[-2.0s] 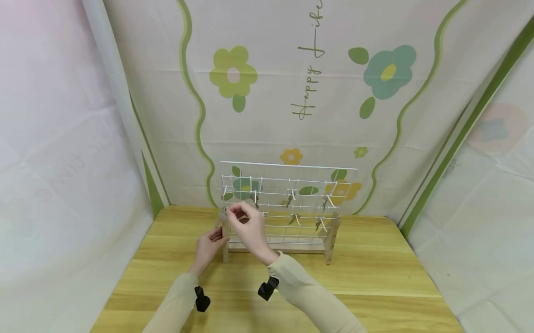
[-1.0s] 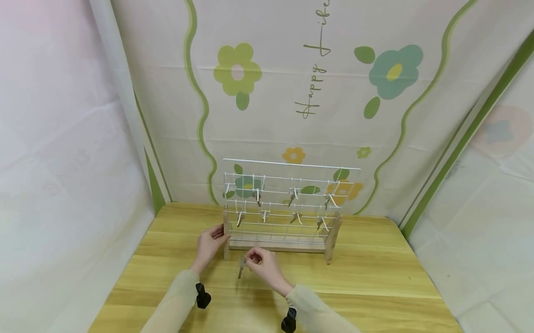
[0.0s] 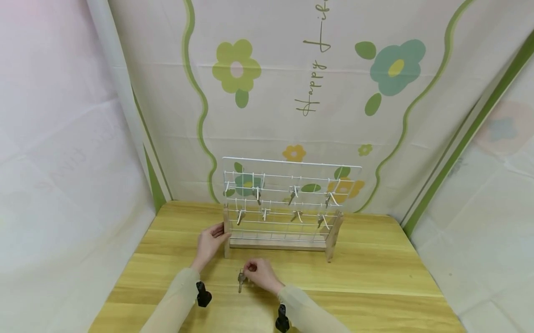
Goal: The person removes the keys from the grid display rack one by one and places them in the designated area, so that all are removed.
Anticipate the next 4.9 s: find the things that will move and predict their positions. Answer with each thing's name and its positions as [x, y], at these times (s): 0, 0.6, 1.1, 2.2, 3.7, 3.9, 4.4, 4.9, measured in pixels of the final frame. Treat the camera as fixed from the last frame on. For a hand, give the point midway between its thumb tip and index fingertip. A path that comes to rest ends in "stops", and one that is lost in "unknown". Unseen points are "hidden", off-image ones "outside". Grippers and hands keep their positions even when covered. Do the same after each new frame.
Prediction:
right hand: [243, 275] [242, 274] [244, 276] [253, 252] [259, 193] stops

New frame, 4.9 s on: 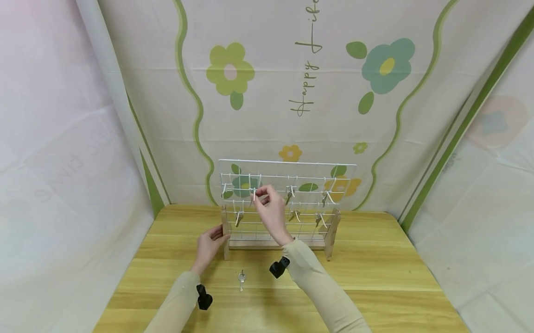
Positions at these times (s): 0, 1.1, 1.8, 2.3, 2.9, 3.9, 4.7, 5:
silver key with ring: [253, 199] [253, 200] [252, 206] [253, 208] [254, 211] [255, 262] [256, 278] [255, 279]
right hand: [252, 195] [255, 196] [255, 200] [255, 203] [255, 209] [254, 257] [255, 272] [253, 274]

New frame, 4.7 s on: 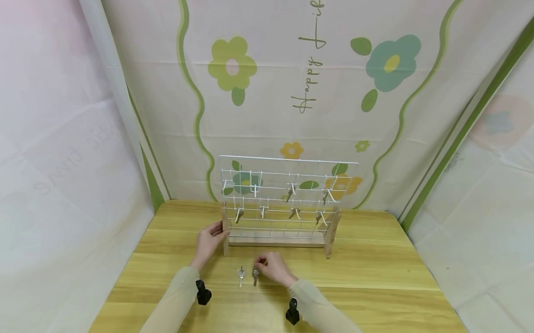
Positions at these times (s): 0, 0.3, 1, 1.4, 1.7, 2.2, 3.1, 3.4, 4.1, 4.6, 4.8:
right hand: [254, 269] [252, 271] [251, 271] [250, 272] [250, 272] [250, 273] [256, 255] [261, 246] [290, 213] [297, 195] [296, 192]

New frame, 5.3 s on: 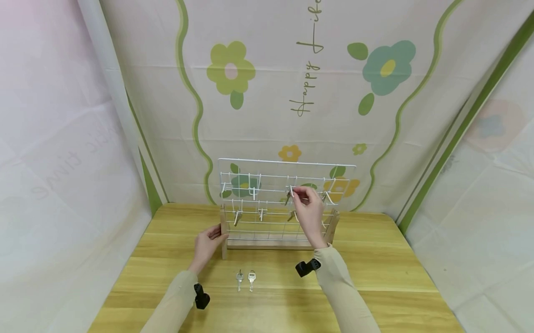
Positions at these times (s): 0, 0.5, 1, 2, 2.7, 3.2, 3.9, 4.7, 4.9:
silver key with ring: [289, 196] [289, 200] [289, 204] [284, 218] [275, 241] [273, 254] [266, 272] [262, 278] [262, 278]
right hand: [294, 192] [293, 196] [294, 200] [291, 214] [280, 238] [274, 252] [267, 268] [261, 275] [261, 274]

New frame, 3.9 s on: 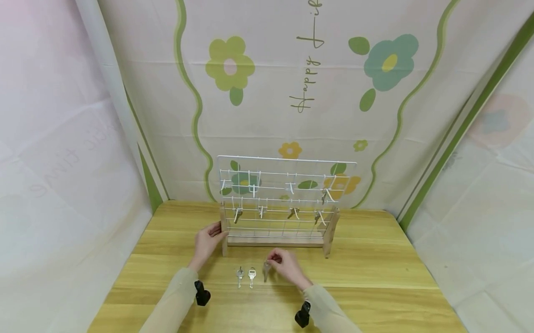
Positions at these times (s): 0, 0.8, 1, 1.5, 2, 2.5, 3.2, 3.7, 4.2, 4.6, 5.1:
right hand: [267, 265] [261, 272] [261, 272] [261, 272] [260, 272] [260, 271] [268, 258] [278, 244] [295, 230] [315, 218] [331, 207]

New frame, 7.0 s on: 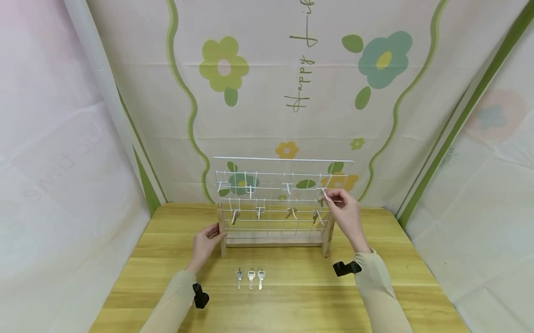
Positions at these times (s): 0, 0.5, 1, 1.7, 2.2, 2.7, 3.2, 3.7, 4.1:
silver key with ring: [321, 200] [322, 205] [323, 209] [311, 224] [295, 244] [285, 259] [277, 271] [274, 275] [271, 276]
right hand: [327, 198] [329, 201] [330, 204] [317, 221] [300, 241] [289, 256] [281, 267] [277, 272] [275, 274]

